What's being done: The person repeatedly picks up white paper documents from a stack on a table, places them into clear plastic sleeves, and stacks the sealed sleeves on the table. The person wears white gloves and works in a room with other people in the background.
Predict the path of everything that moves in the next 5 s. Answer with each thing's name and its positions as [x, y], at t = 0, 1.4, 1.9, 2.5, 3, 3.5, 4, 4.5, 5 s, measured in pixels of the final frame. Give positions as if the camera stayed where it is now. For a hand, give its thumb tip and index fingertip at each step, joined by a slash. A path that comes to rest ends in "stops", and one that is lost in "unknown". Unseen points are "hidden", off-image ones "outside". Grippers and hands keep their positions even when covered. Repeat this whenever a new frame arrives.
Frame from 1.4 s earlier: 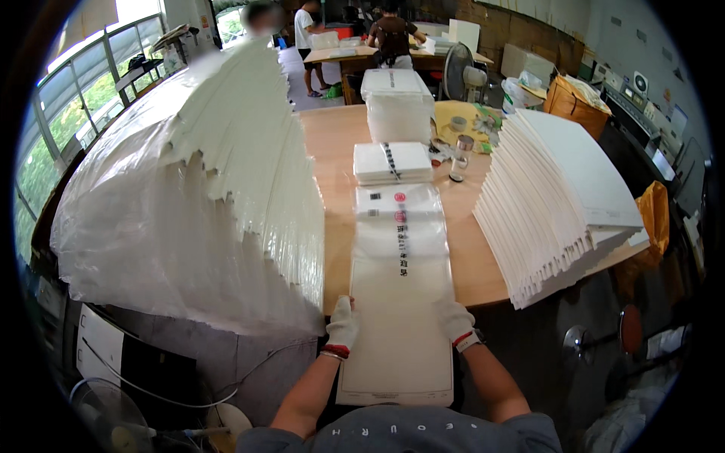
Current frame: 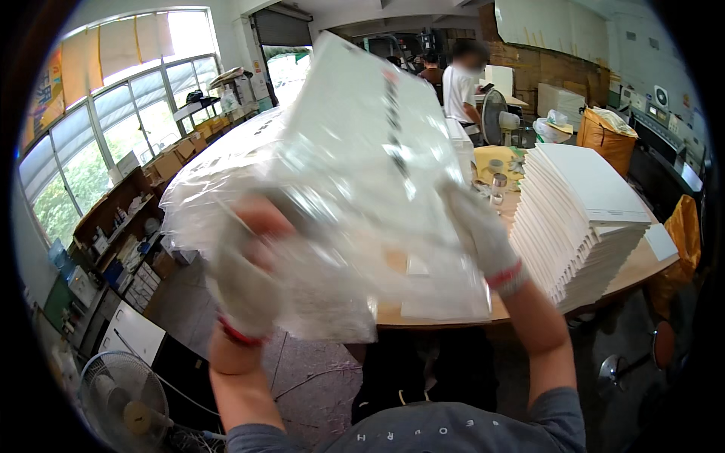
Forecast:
clear printed plastic sleeve: [368, 176] hidden [243, 140] stops
clear printed plastic sleeve: hidden [448, 252] [450, 248] [464, 243] [446, 247] [446, 247] [445, 261] [425, 266] [445, 264]
white paper document: [595, 183] [595, 183] [595, 183] [591, 183] [567, 237] [563, 270] [491, 318] [468, 339] [445, 319]
left hand: [272, 237]/[268, 215] [452, 292]/[451, 291] [456, 264]/[457, 258] [465, 282]/[462, 257] [538, 250]/[548, 250] [513, 348]/[517, 304] [467, 275]/[465, 259] [436, 259]/[438, 251] [460, 321]/[466, 305]
right hand: [450, 213]/[443, 194] [458, 295]/[453, 292] [445, 289]/[444, 286] [583, 221]/[588, 181] [570, 291]/[558, 269] [527, 320]/[534, 300] [506, 353]/[509, 342] [492, 355]/[490, 349] [475, 303]/[486, 295]

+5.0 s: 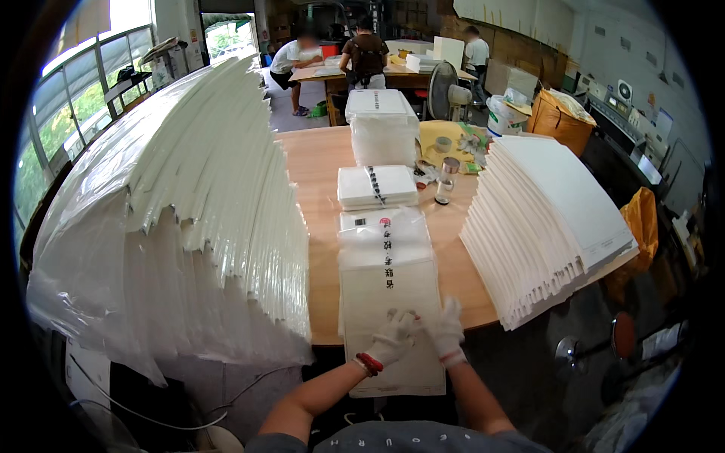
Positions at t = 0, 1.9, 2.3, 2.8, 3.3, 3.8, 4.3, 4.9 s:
clear printed plastic sleeve: [390, 277] [134, 106] [120, 152] stops
white paper document: [392, 326] [115, 47] hidden hidden hidden hidden hidden hidden
clear printed plastic sleeve: hidden [394, 331] [394, 331] [390, 272] [388, 267] [399, 269] [416, 301] [393, 301]
white paper document: [572, 193] [572, 193] [572, 193] [572, 193] [572, 193] [572, 193] [586, 196] [536, 300]
right hand: [426, 315]/[439, 304] [225, 76]/[206, 61] [244, 201]/[179, 204] [432, 347]/[419, 352] [421, 312]/[425, 306] [381, 321]/[379, 316] [591, 243]/[595, 228] [600, 295]/[585, 295]

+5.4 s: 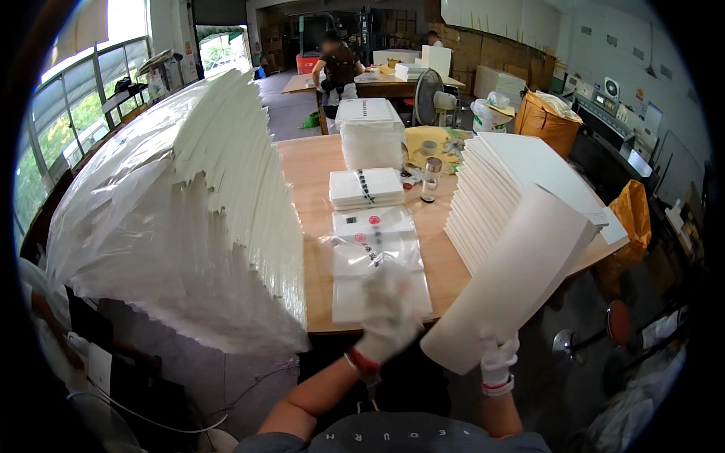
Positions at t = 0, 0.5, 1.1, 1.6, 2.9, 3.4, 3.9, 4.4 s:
clear printed plastic sleeve: [377, 272] [374, 266] [379, 266] [383, 337] [136, 82] [136, 147] stops
white paper document: [515, 277] [420, 317] [383, 332] [385, 345] [155, 34] hidden hidden hidden
left hand: [423, 315]/[405, 284] [438, 308]/[438, 294] [345, 312]/[340, 304] [342, 393]/[336, 391] unknown
right hand: [483, 331]/[495, 315] [430, 342]/[437, 334] [425, 308]/[433, 289] [427, 401]/[426, 379] [260, 86]/[247, 70] [351, 299]/[333, 297] [412, 365]/[401, 368] [404, 303]/[407, 299]

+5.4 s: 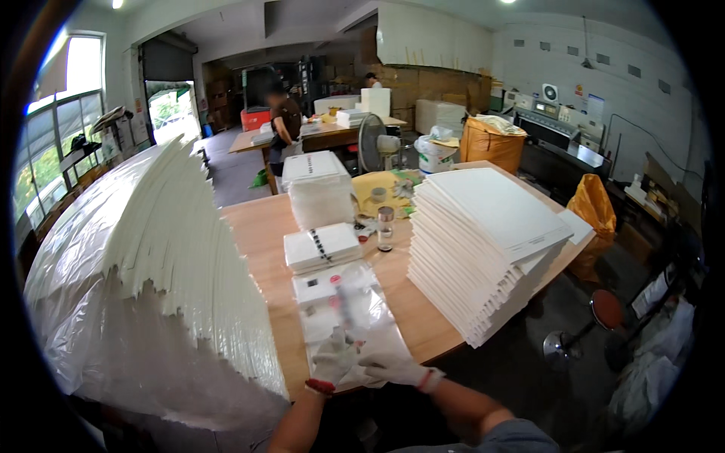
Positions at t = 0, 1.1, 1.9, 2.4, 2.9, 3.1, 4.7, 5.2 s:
clear printed plastic sleeve: [349, 323] [360, 347] [341, 334] [353, 328] [356, 360] [361, 378] [71, 245] [71, 245]
white paper document: [501, 210] [487, 301] [419, 372] [378, 378] [374, 401] [372, 402] hidden hidden
clear printed plastic sleeve: hidden hidden hidden hidden hidden hidden [339, 375] [345, 319]
left hand: [358, 344]/[345, 328] [448, 374]/[453, 340] [395, 344]/[395, 331] [364, 379]/[367, 364] [332, 418]/[323, 414] [335, 433]/[326, 431] [96, 421]/[93, 412] [360, 357]/[355, 353]
right hand: [369, 370]/[364, 363] [559, 312]/[545, 314] [441, 394]/[439, 386] [405, 354]/[412, 339] [411, 386]/[414, 364] [418, 406]/[418, 384] [191, 265]/[159, 258] [416, 379]/[406, 382]

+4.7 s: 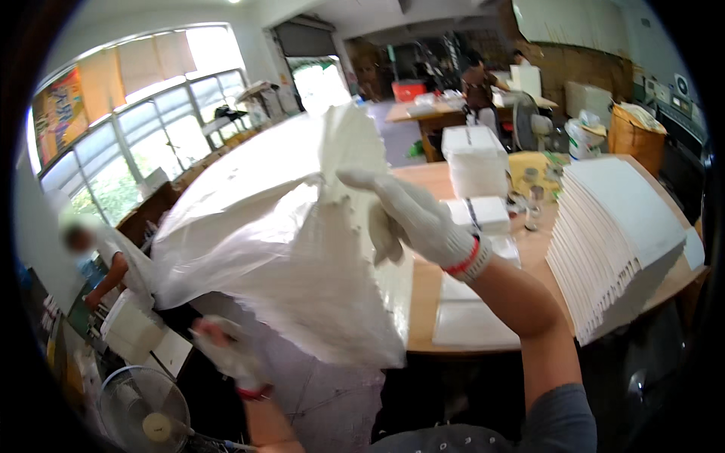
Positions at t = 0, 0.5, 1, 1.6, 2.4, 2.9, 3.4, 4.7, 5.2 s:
clear printed plastic sleeve: [476, 300] [481, 282] [487, 274] [485, 284] [485, 294] [485, 294] [479, 299] [471, 284] [478, 319]
white paper document: [621, 206] [621, 206] [621, 206] [621, 206] [628, 207] [600, 283] [600, 320] [476, 349] [474, 368]
left hand: [210, 324]/[212, 316] [481, 325]/[478, 321] [470, 297]/[471, 299] [484, 294]/[482, 279] [575, 308]/[586, 297] [545, 354]/[561, 313] [509, 348]/[508, 335] [479, 331]/[485, 318] [432, 359]/[431, 354]
right hand: [385, 190]/[348, 188] [520, 358]/[511, 359] [490, 318]/[489, 319] [472, 329]/[476, 325] [633, 256]/[631, 246] [619, 331]/[609, 320] [570, 370]/[580, 357] [506, 309]/[520, 292] [511, 360]/[521, 340]

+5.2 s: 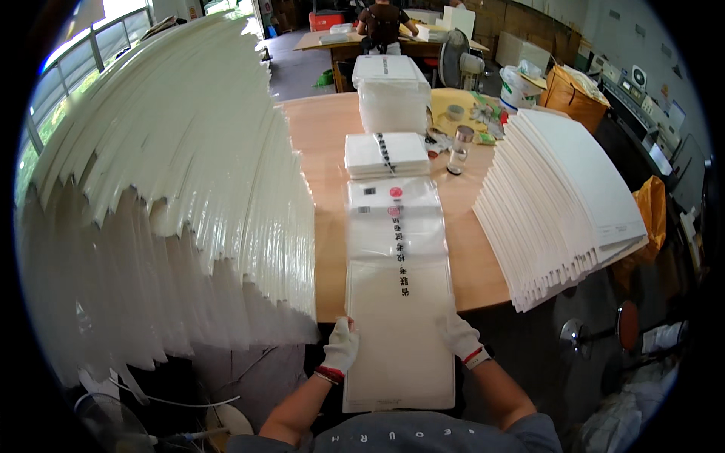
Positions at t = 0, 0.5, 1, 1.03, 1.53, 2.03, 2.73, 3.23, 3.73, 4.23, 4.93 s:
clear printed plastic sleeve: [399, 277] [402, 349] [421, 345] [423, 340] hidden [45, 181] [45, 181] [45, 181] [45, 181] [45, 181] hidden
white paper document: [400, 334] [402, 345] [418, 328] [420, 322] hidden hidden hidden hidden hidden hidden hidden
clear printed plastic sleeve: hidden [403, 257] [403, 257] [403, 257] [403, 257] [403, 257] [407, 243] [399, 239] [409, 265] [408, 272] [408, 272]
white paper document: [589, 172] [589, 172] [589, 172] [589, 172] [589, 172] [589, 172] [589, 172] [589, 172] [589, 172] [601, 174] [535, 286]
left hand: [351, 327]/[349, 322] [358, 419]/[355, 415] [405, 400]/[407, 399] [414, 402]/[416, 401] unknown
right hand: [441, 326]/[451, 303] [434, 418]/[436, 415] [470, 381]/[466, 371] [456, 383]/[452, 373] outside [274, 412]/[255, 390] [417, 327]/[411, 328] [416, 294]/[423, 283] [515, 300]/[513, 279] [613, 228]/[617, 225] [498, 358]/[508, 334]

